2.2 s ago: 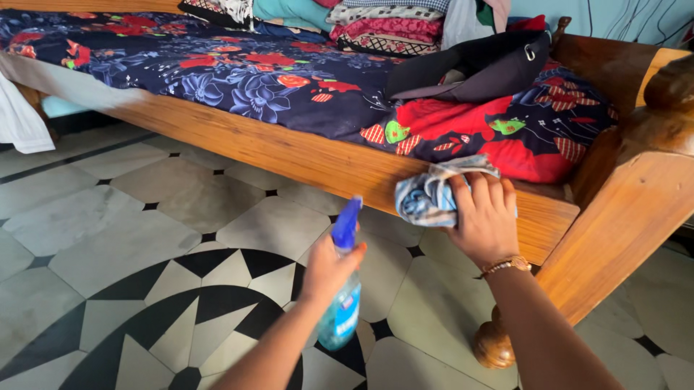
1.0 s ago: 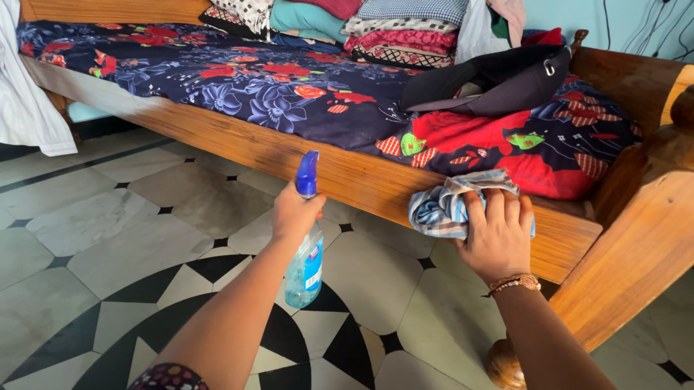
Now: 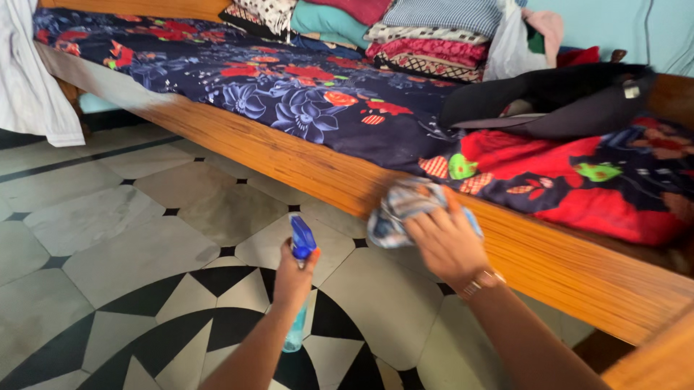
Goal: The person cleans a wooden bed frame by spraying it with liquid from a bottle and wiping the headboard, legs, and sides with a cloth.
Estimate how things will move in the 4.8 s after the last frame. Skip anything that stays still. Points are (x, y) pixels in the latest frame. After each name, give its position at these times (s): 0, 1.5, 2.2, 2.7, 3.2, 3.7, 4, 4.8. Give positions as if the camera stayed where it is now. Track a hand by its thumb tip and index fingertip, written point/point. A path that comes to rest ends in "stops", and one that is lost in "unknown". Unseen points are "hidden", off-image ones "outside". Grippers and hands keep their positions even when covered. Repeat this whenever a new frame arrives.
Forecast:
blue spray bottle: (296, 295) (335, 299) stops
blue checked cloth: (410, 212) (387, 217) (549, 233) (430, 176) (642, 254) (518, 279) (434, 229) (591, 263)
left hand: (319, 250)/(296, 236) (367, 187)/(377, 161) (436, 275)/(477, 243) (420, 222)/(451, 183) (626, 327)/(680, 318) (483, 322)/(497, 288) (411, 267)/(418, 223) (553, 284)/(588, 250)
right hand: (421, 236)/(409, 216) (382, 242)/(373, 226) (549, 258)/(557, 219) (405, 197)/(414, 166) (612, 305)/(612, 267) (525, 317)/(512, 292) (432, 267)/(425, 244) (572, 317)/(575, 275)

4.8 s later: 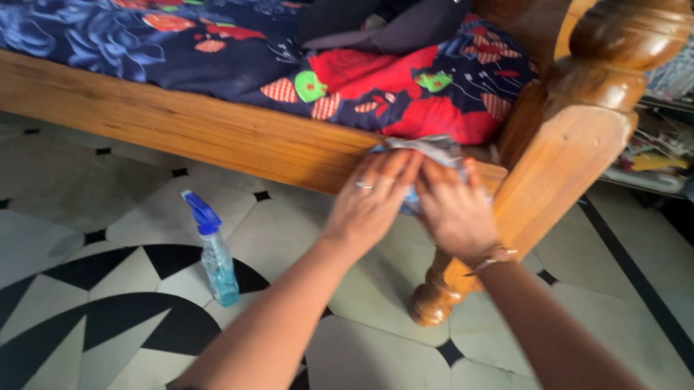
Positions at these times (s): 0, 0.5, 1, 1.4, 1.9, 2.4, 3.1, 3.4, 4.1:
blue checked cloth: (425, 160) (261, 99) (441, 158) (620, 23) (561, 106) (549, 63) outside outside (614, 62)
left hand: (396, 186)/(415, 147) (234, 120)/(237, 85) (412, 185)/(428, 156) (560, 89)/(575, 12) (450, 106)/(478, 61) (492, 105)/(490, 70) (580, 113)/(523, 58) (573, 118)/(526, 61) (567, 127)/(501, 57)
right hand: (420, 212)/(416, 174) (253, 135)/(240, 101) (434, 207)/(432, 170) (564, 77)/(593, 17) (488, 135)/(499, 137) (544, 123)/(523, 93) outside (584, 12)/outside (601, 84)/(608, 59)

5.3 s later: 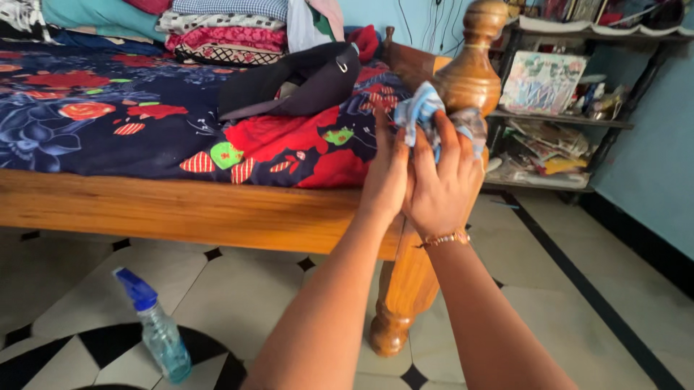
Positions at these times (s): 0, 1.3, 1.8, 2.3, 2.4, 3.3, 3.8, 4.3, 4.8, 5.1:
blue checked cloth: (434, 121) (413, 203) (403, 188) (384, 207) (382, 202) (362, 186) (205, 176) (176, 200) (50, 204) (115, 216)
left hand: (401, 135)/(373, 108) (415, 204)/(392, 181) (397, 215)/(375, 201) (382, 213)/(368, 189) (385, 200)/(371, 175) (364, 191)/(361, 168) (189, 197)/(201, 160) (153, 195)/(163, 180) (58, 206)/(63, 185) (114, 213)/(112, 177)
right hand: (407, 155)/(417, 127) (465, 107)/(517, 67) unknown

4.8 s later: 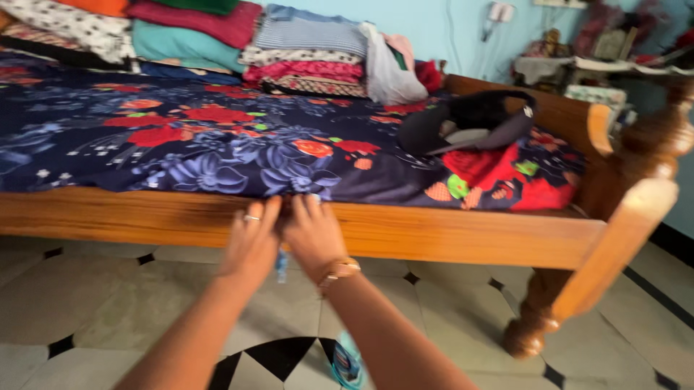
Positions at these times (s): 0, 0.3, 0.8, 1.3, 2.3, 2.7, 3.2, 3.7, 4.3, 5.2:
blue checked cloth: (283, 236) (354, 245) (371, 226) (277, 225) (407, 205) (477, 220) (414, 201) (528, 240) (380, 257) (597, 243)
left hand: (281, 238)/(281, 218) (343, 242)/(345, 211) (354, 243)/(360, 229) (261, 239)/(266, 226) (361, 220)/(373, 199) (367, 204)/(374, 195) (383, 206)/(384, 203) (376, 207)/(381, 202) (374, 227)/(379, 201) (384, 242)/(380, 209)
right hand: (299, 231)/(298, 216) (371, 231)/(362, 214) (370, 248)/(369, 223) (278, 243)/(278, 212) (395, 228)/(402, 198) (485, 234)/(483, 198) (413, 228)/(407, 202) (533, 248)/(541, 216) (390, 275)/(379, 257) (594, 242)/(620, 221)

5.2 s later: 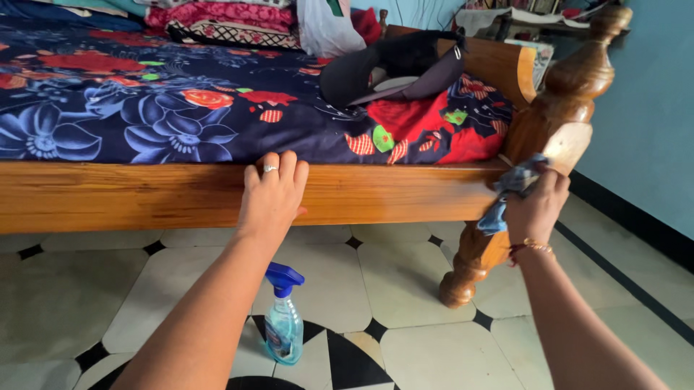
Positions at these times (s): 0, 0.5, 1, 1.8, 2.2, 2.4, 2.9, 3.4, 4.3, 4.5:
blue checked cloth: (513, 190) (429, 183) (436, 182) (192, 162) (171, 176) (95, 153) (136, 159) (159, 162) (177, 171) (190, 177)
left hand: (301, 208)/(290, 169) (300, 211)/(289, 173) (296, 200)/(292, 169) (213, 219)/(206, 164) (163, 193)/(156, 172) (95, 189)/(95, 162) (174, 183)/(182, 158) (150, 180)/(170, 148) (193, 187)/(200, 161) (193, 187)/(195, 155)
right hand: (511, 189)/(533, 166) (441, 196)/(432, 163) (447, 187)/(446, 168) (210, 179)/(203, 158) (224, 151)/(200, 121) (207, 149)/(177, 116) (222, 143)/(194, 106) (224, 143)/(197, 105) (230, 133)/(207, 101) (232, 130)/(209, 93)

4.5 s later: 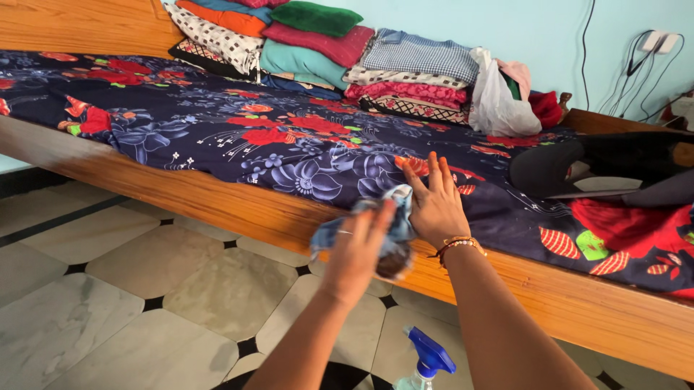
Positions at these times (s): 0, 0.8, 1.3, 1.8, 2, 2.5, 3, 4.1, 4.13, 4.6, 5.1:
blue checked cloth: (374, 230) (316, 253) (408, 276) (278, 214) (335, 207) (268, 188) (320, 198) (253, 217) (257, 215) (272, 206) (282, 175)
left hand: (373, 238)/(384, 212) (305, 239)/(313, 235) (417, 289)/(418, 280) (287, 221)/(277, 200) (329, 213)/(327, 195) (257, 199)/(258, 176) (313, 204)/(315, 189) (266, 215)/(231, 210) (272, 212)/(232, 208) (300, 206)/(252, 194) (288, 188)/(271, 157)
right hand: (412, 194)/(402, 160) (399, 189)/(400, 164) (408, 191)/(402, 166) (409, 191)/(401, 170) (409, 191)/(403, 168) (322, 193)/(316, 158) (331, 180)/(319, 155) (327, 166)/(323, 153) (327, 165)/(323, 152) (334, 171)/(337, 148) (340, 171)/(357, 151)

